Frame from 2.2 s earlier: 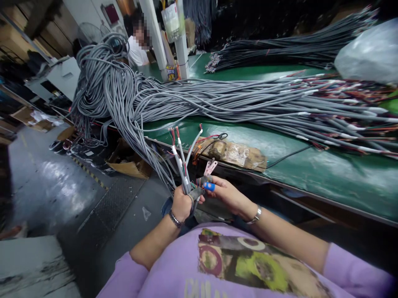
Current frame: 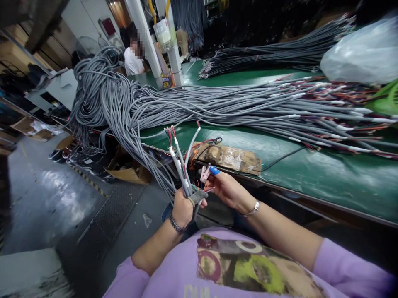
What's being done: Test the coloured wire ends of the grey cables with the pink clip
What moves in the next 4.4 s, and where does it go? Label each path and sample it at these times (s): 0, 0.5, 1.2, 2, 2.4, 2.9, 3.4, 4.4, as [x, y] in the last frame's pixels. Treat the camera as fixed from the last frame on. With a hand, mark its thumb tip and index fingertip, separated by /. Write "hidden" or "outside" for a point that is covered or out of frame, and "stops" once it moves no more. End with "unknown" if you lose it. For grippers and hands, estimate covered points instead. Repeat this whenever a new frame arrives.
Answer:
right hand: [210, 167]/[204, 175] [211, 164]/[201, 174] [209, 167]/[204, 172] [209, 168]/[203, 173] [211, 168]/[203, 177] [211, 165]/[202, 173] [202, 191]/[205, 195] [209, 170]/[205, 180]

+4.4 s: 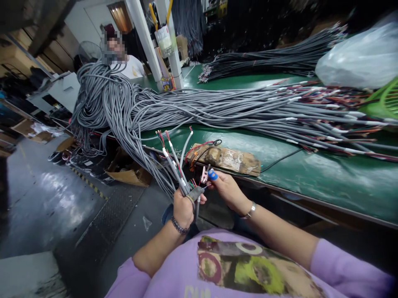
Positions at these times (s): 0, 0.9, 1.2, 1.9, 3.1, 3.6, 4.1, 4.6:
bunch of grey cables: [180, 178] [182, 180] [187, 181] [179, 179] [179, 181] [182, 178] [182, 179] [189, 181]
left hand: [201, 187]/[201, 194] [202, 189]/[201, 194] [206, 195]/[205, 198] [200, 187]/[201, 193] [200, 189]/[201, 196] [202, 186]/[201, 191] [202, 186]/[202, 191] [206, 195]/[204, 198]
right hand: [209, 171]/[205, 181] [213, 180]/[205, 185] [204, 192]/[206, 195] [208, 171]/[206, 180] [211, 169]/[204, 177] [209, 168]/[205, 172] [213, 171]/[204, 177] [200, 189]/[202, 196]

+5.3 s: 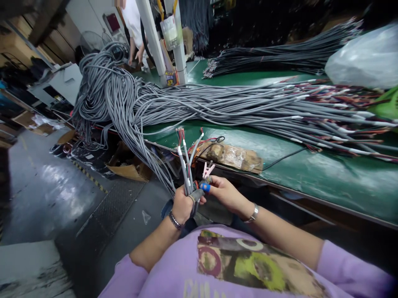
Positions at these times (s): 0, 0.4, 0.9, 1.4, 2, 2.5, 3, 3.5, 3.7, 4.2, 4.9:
bunch of grey cables: [187, 176] [175, 178] [182, 172] [187, 172] [180, 175] [185, 173] [182, 176] [181, 174] [183, 174] [185, 174] [182, 175]
left hand: [204, 188]/[201, 190] [197, 183]/[197, 188] [203, 180]/[203, 185] [207, 181]/[204, 184] [201, 184]/[202, 189] [205, 181]/[203, 185] [203, 184]/[202, 189] stops
right hand: [200, 186]/[204, 189] [203, 185]/[207, 187] [213, 164]/[203, 170] [210, 164]/[201, 173] [210, 164]/[205, 168] unknown

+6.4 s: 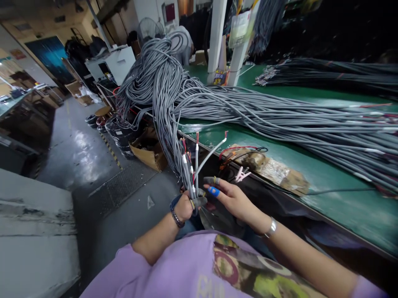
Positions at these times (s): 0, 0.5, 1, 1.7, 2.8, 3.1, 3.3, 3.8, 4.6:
bunch of grey cables: [190, 179] [182, 180] [174, 174] [205, 171] [219, 180] [215, 179] [213, 177] [211, 175] [207, 172]
single grey cable: [197, 164] [203, 165] [210, 177] [224, 195] hidden hidden hidden hidden hidden
left hand: [207, 199]/[206, 200] [200, 196]/[200, 199] [178, 174]/[198, 179] [227, 183]/[228, 182] [235, 198]/[229, 203] [230, 191]/[227, 197] [230, 189]/[226, 197] [229, 187]/[222, 192] [225, 187]/[218, 192]
right hand: [209, 189]/[204, 185] [199, 181]/[202, 187] [212, 189]/[208, 203] [228, 205]/[217, 213] [234, 192]/[234, 198] [234, 191]/[234, 196] [234, 191]/[235, 196] [234, 188]/[234, 192] [243, 185]/[244, 191]

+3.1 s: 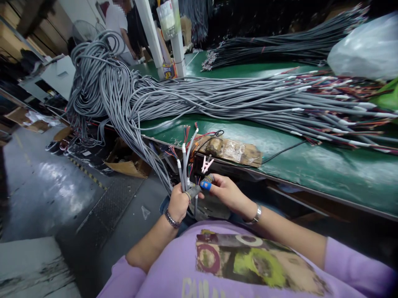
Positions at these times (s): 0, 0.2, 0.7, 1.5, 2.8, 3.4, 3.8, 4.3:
bunch of grey cables: [185, 176] [183, 176] [180, 174] [175, 172] [187, 166] [186, 167] stops
left hand: [200, 185]/[200, 190] [199, 183]/[199, 191] [198, 181]/[195, 187] [194, 183]/[191, 189] [205, 181]/[198, 185] stops
right hand: [201, 184]/[205, 188] [202, 184]/[206, 187] [201, 181]/[204, 184] [209, 175]/[212, 179] [214, 156]/[204, 166] [213, 156]/[204, 168] [211, 154]/[201, 162] [213, 155]/[203, 164]

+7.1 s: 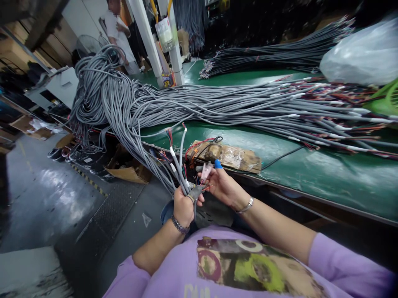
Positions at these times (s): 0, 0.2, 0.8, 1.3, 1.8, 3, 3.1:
bunch of grey cables: [181, 178] [179, 178] [184, 177] [179, 179] [191, 183] [182, 176] [183, 176]
left hand: [200, 186]/[198, 191] [198, 185]/[197, 192] [201, 183]/[199, 189] [198, 185]/[196, 192] [207, 196]/[203, 200] [199, 181]/[198, 188] [201, 182]/[198, 188]
right hand: [213, 160]/[202, 170] [210, 163]/[204, 170] [210, 164]/[204, 172] [213, 163]/[204, 172] [202, 189]/[204, 191] [211, 164]/[202, 172] [210, 164]/[201, 169]

